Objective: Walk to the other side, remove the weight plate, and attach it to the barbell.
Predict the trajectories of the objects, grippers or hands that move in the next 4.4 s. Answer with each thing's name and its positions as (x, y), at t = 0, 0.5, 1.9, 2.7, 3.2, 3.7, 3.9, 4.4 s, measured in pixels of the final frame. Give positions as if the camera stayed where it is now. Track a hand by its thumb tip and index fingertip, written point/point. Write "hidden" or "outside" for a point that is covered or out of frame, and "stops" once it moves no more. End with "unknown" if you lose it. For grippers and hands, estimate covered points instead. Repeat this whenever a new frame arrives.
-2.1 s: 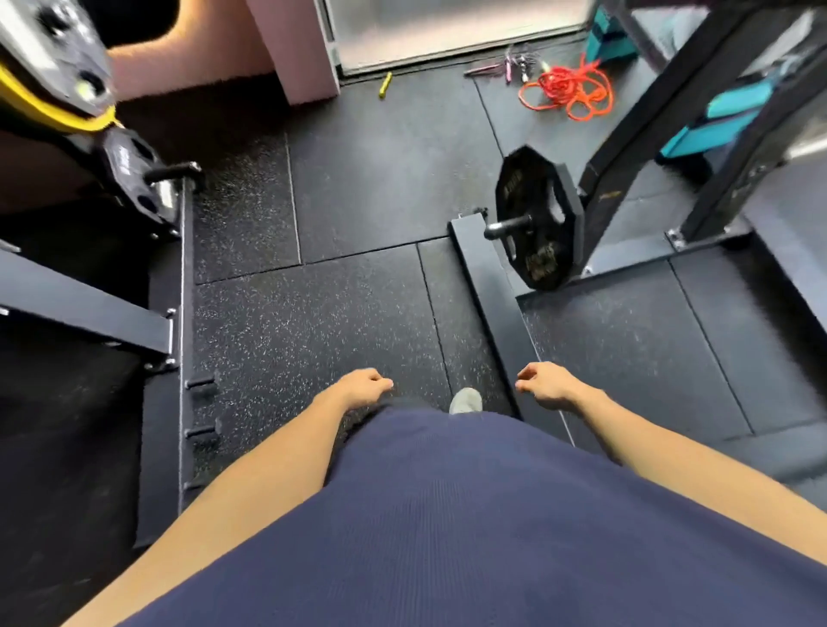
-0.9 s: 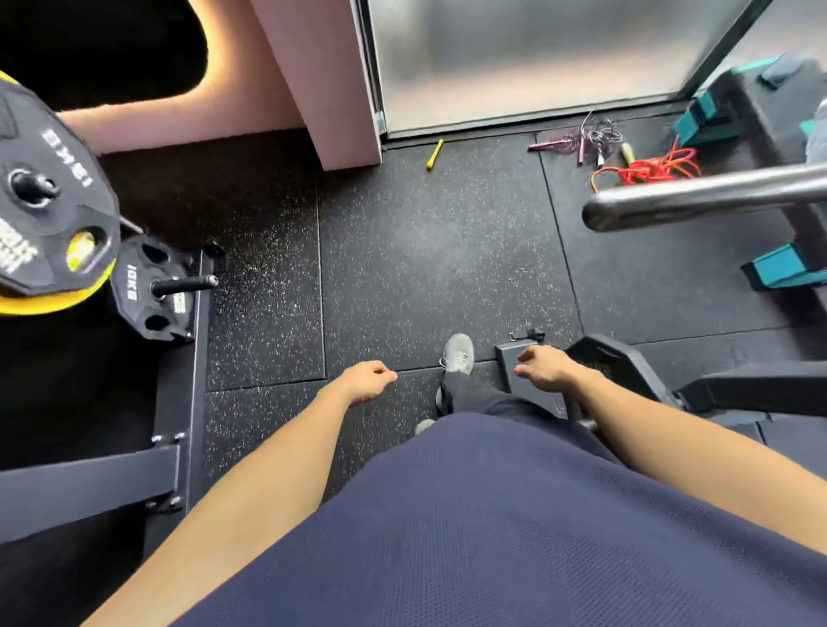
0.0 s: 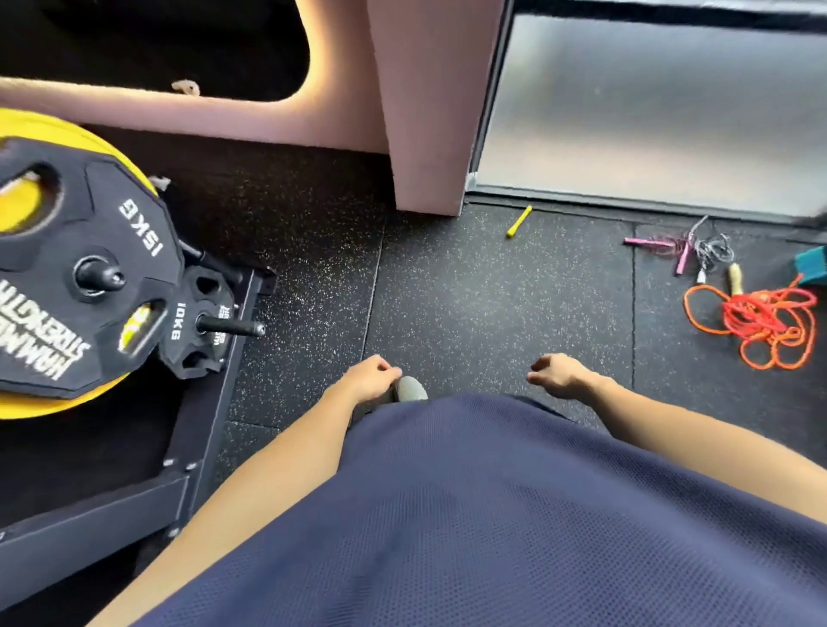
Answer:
left hand: (399, 366)/(391, 371) (376, 340)/(370, 353) unknown
right hand: (527, 371)/(534, 369) (461, 274)/(461, 264) unknown

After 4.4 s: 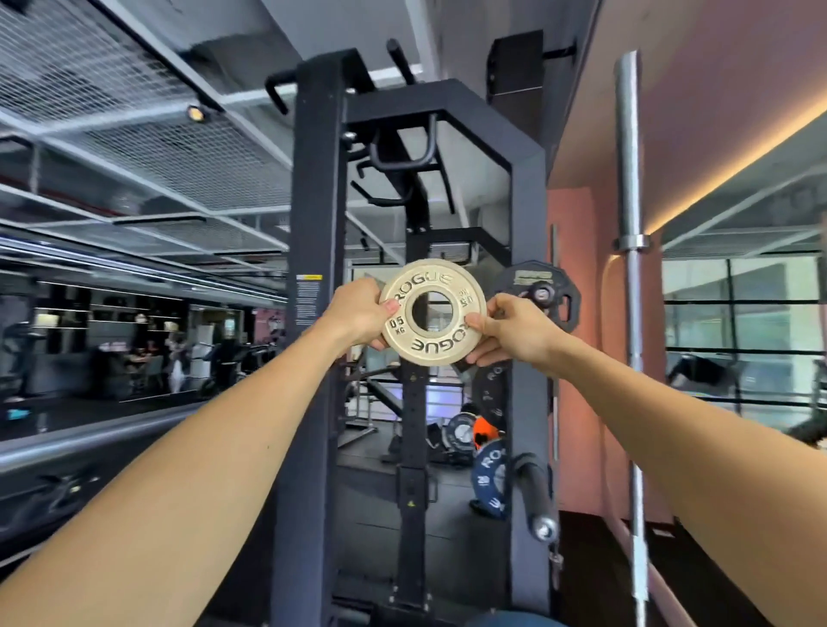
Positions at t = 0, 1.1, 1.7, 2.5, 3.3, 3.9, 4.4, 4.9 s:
small cream Rogue weight plate: (433, 312) (1, 325) (60, 330) outside outside (143, 431) (211, 412) (235, 407)
left hand: (387, 298)/(381, 311) outside (37, 319)/(27, 324) outside outside (114, 424)/(112, 419) (188, 410)/(188, 403) (211, 406)/(214, 399)
right hand: (459, 314)/(472, 316) (50, 326)/(64, 334) (87, 332)/(100, 338) outside outside/(14, 479) (138, 436)/(154, 440) (209, 414)/(215, 418) (230, 408)/(238, 413)

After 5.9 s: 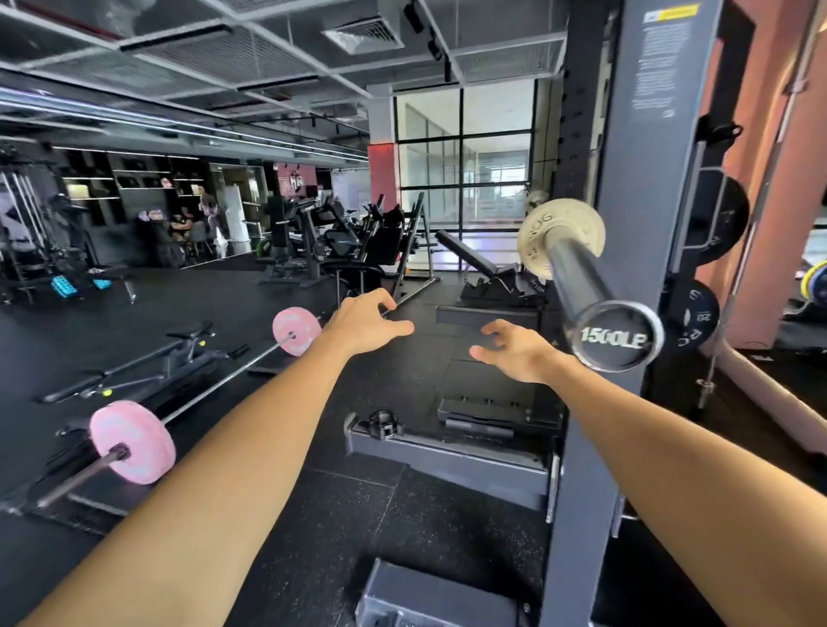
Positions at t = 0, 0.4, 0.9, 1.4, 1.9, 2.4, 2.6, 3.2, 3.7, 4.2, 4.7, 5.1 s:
black barbell collar clamp: (382, 424) (382, 424) (382, 424) (382, 421) (385, 409) (384, 359) (388, 356) (412, 334) (410, 355) (626, 362) (603, 333) (585, 306)
left hand: (413, 323)/(397, 308) (355, 354)/(346, 344) (362, 395)/(358, 390) (380, 433)/(377, 426) (382, 423)/(378, 417) (383, 387)/(377, 377) (389, 390)/(380, 361) (406, 404)/(401, 321) (412, 460)/(380, 340) (640, 522)/(589, 311) (599, 439)/(565, 302) (575, 379)/(585, 245)
right hand: (481, 341)/(489, 327) (393, 369)/(406, 357) (395, 403)/(402, 396) (402, 430)/(404, 428) (401, 418)/(401, 420) (389, 366)/(404, 370) (394, 366)/(409, 361) (431, 351)/(438, 340) (445, 389)/(455, 358) (702, 420)/(693, 356) (675, 352)/(668, 319) (644, 317)/(629, 294)

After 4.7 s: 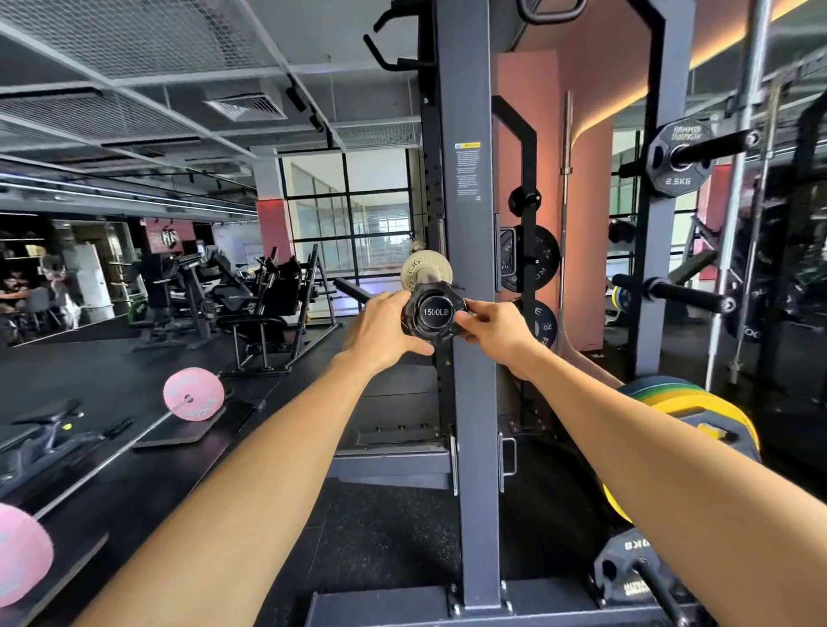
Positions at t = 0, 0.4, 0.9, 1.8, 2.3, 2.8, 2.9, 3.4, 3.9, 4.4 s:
black barbell collar clamp: (434, 312) (433, 304) (430, 290) (426, 274) stops
left hand: (434, 352)/(416, 300) (430, 339)/(425, 275) (431, 296)/(427, 265) (414, 286)/(419, 258) (416, 282)/(419, 257) (423, 279)/(418, 259) (422, 279)/(416, 259) (432, 245)/(427, 262) (442, 263)/(447, 263) (437, 254)/(430, 263)
right hand: (459, 313)/(461, 303) (457, 306)/(453, 298) (454, 295)/(452, 286) (447, 282)/(446, 292) (448, 270)/(451, 257) (440, 260)/(434, 251) (438, 260)/(431, 250) (443, 280)/(445, 284) stops

